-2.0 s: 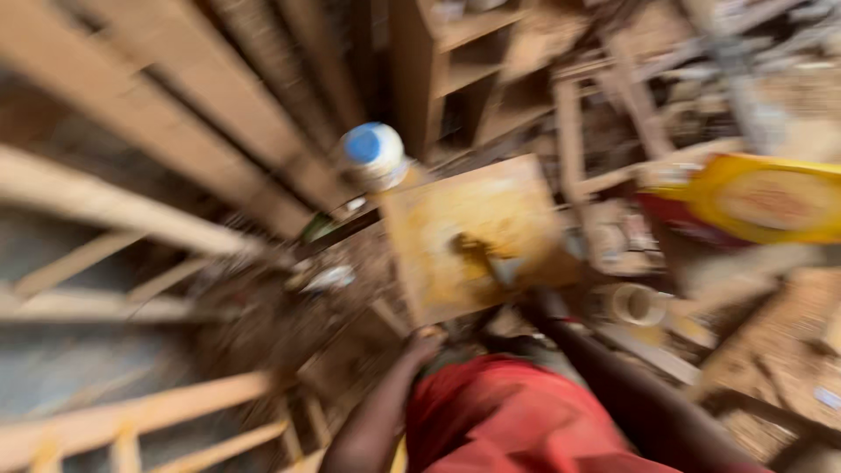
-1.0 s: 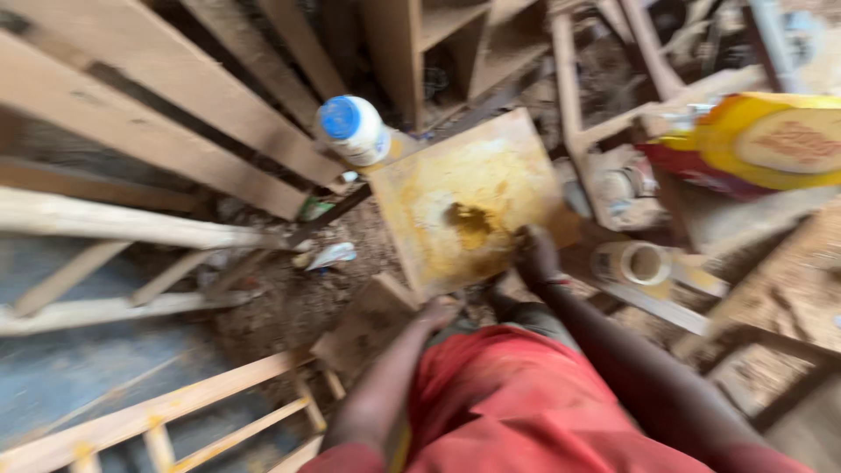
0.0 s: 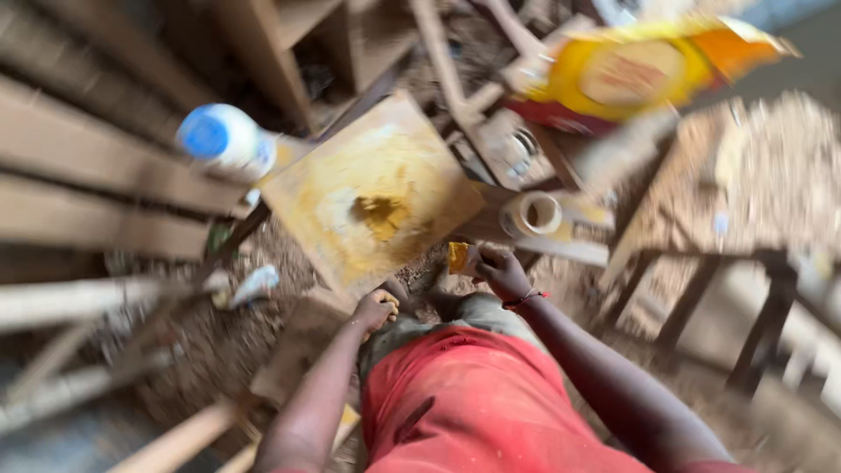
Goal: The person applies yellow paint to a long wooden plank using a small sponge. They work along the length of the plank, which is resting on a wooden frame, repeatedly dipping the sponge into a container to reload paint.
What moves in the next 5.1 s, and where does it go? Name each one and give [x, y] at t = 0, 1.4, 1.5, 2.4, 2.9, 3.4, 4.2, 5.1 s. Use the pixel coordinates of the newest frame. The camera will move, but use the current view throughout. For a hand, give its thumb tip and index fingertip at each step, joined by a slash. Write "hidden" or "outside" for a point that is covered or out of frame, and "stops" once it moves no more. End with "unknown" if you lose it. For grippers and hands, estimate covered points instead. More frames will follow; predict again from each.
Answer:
small flat metal putty scraper with yellow filler: [464, 259] [441, 375] [443, 388] outside [691, 451] [675, 444] [657, 443] [643, 416]
left hand: [411, 303]/[410, 302] [491, 261]/[481, 257] [507, 272]/[498, 267] [679, 376]/[693, 376] [686, 389]/[704, 388] [693, 390]/[708, 388] [681, 396]/[692, 399] [679, 390]/[694, 398]
right hand: [483, 265]/[475, 256] [449, 369]/[460, 371] [453, 383]/[463, 387] outside [687, 468]/[720, 459] [665, 444]/[714, 450] [655, 429]/[682, 448] [642, 408]/[669, 439]

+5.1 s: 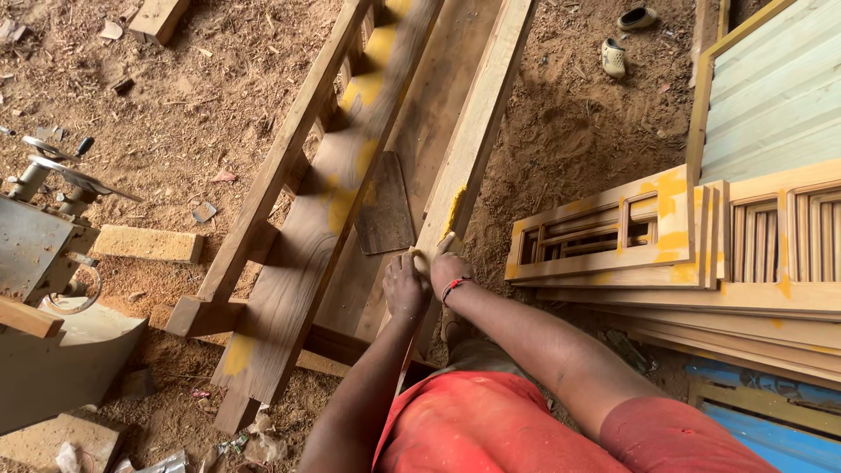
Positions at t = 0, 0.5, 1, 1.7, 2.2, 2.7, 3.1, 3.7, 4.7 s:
small flat metal putty scraper with yellow filler: [442, 246] [472, 236] [501, 227] [475, 175] [479, 181] [491, 172] [513, 168] [506, 148] [516, 162]
left hand: [418, 272]/[415, 253] [415, 272]/[415, 252] [408, 269]/[403, 253] [428, 273]/[419, 259] [422, 271]/[418, 254] [432, 265]/[423, 247] [431, 267]/[423, 251] [440, 268]/[433, 249] [442, 270]/[432, 249]
right hand: [444, 267]/[454, 233] [449, 312]/[453, 300] [500, 239]/[496, 230] [478, 168]/[476, 183] [485, 172]/[472, 190] [496, 164]/[484, 174] [519, 166]/[514, 170] [512, 151]/[507, 137] [515, 168]/[511, 155]

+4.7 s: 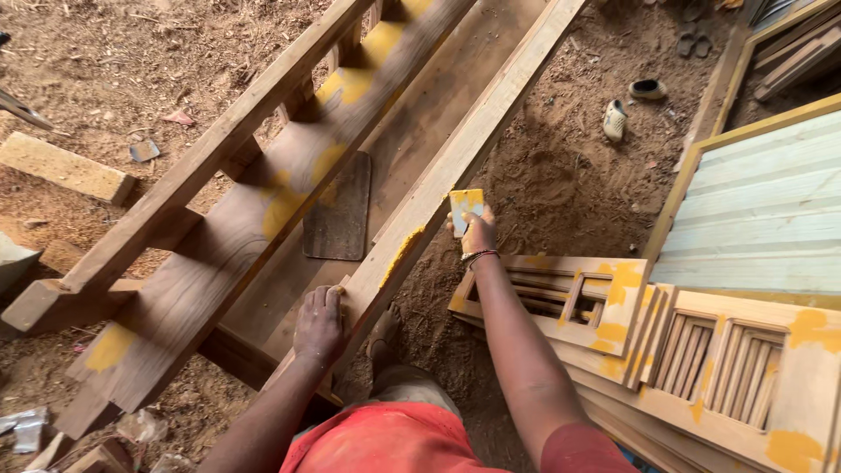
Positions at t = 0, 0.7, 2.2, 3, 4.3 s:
small flat metal putty scraper with yellow filler: [467, 210] [473, 165] [395, 273] [493, 368] [545, 310]
left hand: [346, 315]/[341, 290] [346, 311]/[344, 289] [352, 292]/[341, 271] [353, 309]/[319, 271] [477, 171]/[465, 126]
right hand: [463, 216]/[465, 201] [481, 175]/[477, 170] [402, 283]/[397, 277] [493, 363]/[483, 356] [550, 312]/[545, 307]

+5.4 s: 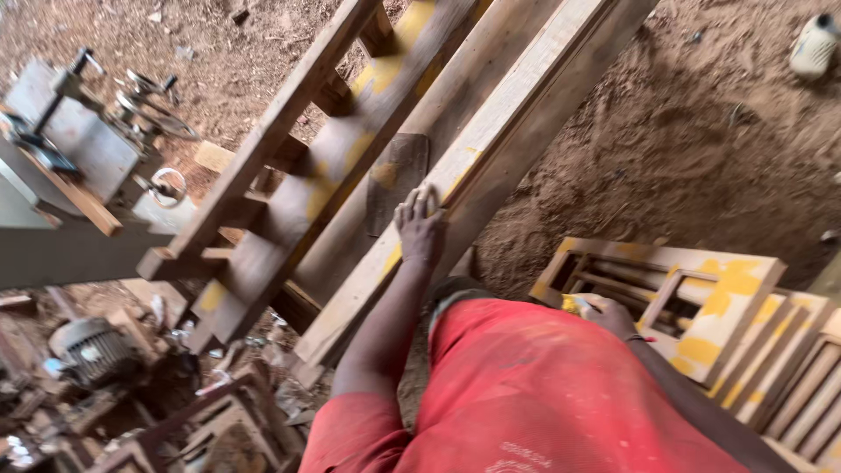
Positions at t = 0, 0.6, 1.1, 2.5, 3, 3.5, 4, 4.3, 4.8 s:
small flat metal putty scraper with yellow filler: [578, 305] [561, 299] [631, 281] [585, 261] [627, 299] [598, 332] [633, 282] [622, 233] [545, 281]
left hand: [449, 218]/[443, 201] [468, 218]/[469, 216] [609, 267]/[627, 264] [430, 269]/[384, 239] [535, 182]/[509, 132] [580, 148]/[577, 85] [547, 199]/[518, 143] [482, 254]/[436, 223] [363, 436]/[322, 456]
right hand: [584, 303]/[580, 291] [568, 299]/[563, 284] [643, 288]/[639, 267] [598, 263]/[588, 248] [639, 304]/[636, 288] [610, 342]/[608, 325] [648, 290]/[642, 271] [637, 235]/[624, 218] [556, 277]/[542, 263]

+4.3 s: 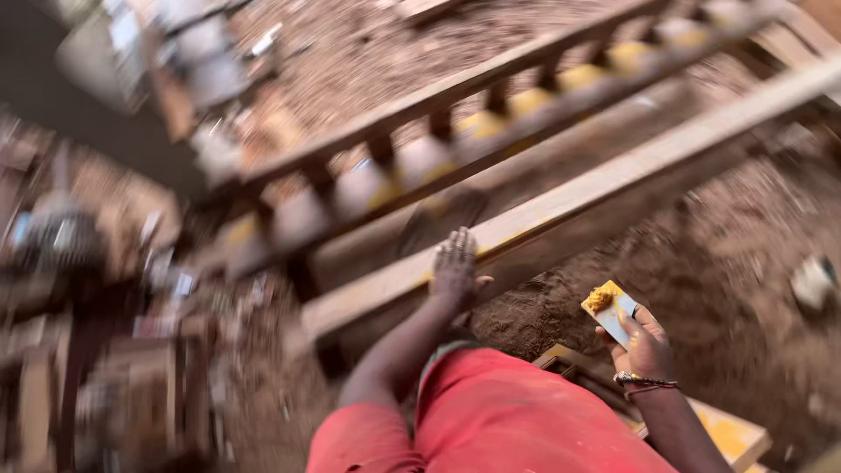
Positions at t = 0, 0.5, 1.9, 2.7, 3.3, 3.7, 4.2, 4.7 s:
small flat metal putty scraper with yellow filler: [611, 310] [532, 322] [481, 318] [429, 269] [414, 251] [417, 269] [444, 267] [436, 252]
left hand: [489, 278]/[466, 233] [303, 387]/[254, 387] [402, 264]/[400, 234] [403, 255]/[398, 228] [401, 252]/[398, 226] [406, 243]/[402, 223] [419, 245]/[416, 244] [401, 248]/[397, 241]
right hand: [623, 315]/[617, 299] [544, 322]/[535, 307] [479, 322]/[490, 311] [435, 287]/[425, 268] [430, 268]/[422, 257] [428, 279]/[416, 270] [451, 271]/[446, 264] [447, 257]/[440, 253]

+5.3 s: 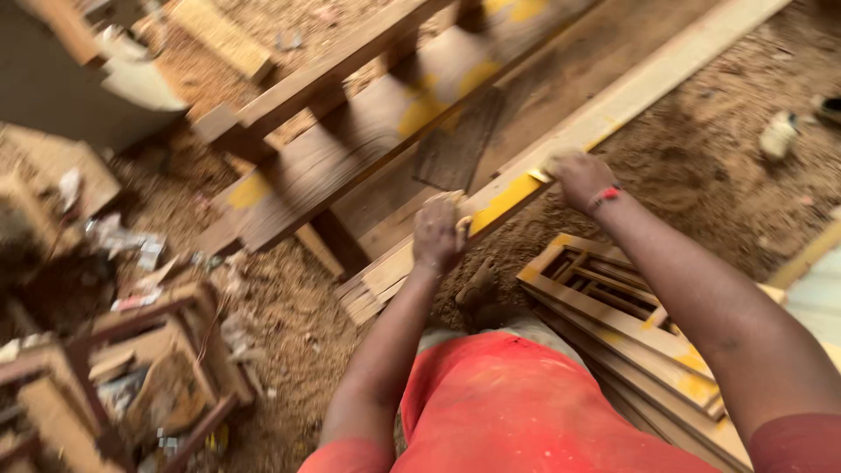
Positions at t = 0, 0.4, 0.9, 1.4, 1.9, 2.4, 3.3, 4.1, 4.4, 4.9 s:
small flat metal putty scraper with yellow filler: [540, 173] [491, 212] [497, 242] [550, 171] [566, 171] [615, 111] [497, 216] [544, 280] [646, 336] [657, 298]
left hand: [467, 218]/[456, 203] [461, 214]/[451, 192] [462, 215]/[454, 190] [468, 217]/[457, 194] [472, 216]/[460, 192] [480, 215]/[465, 196] [454, 201]/[445, 180] [441, 290]/[417, 242] [496, 272]/[484, 218] [581, 202]/[574, 148]
right hand: [562, 175]/[547, 176] [512, 215]/[497, 207] [505, 236]/[501, 233] [563, 176]/[551, 180] [584, 170]/[570, 171] [618, 118]/[632, 110] [510, 218]/[507, 212] [554, 285]/[547, 275] [652, 341]/[650, 330] [663, 302]/[663, 293]

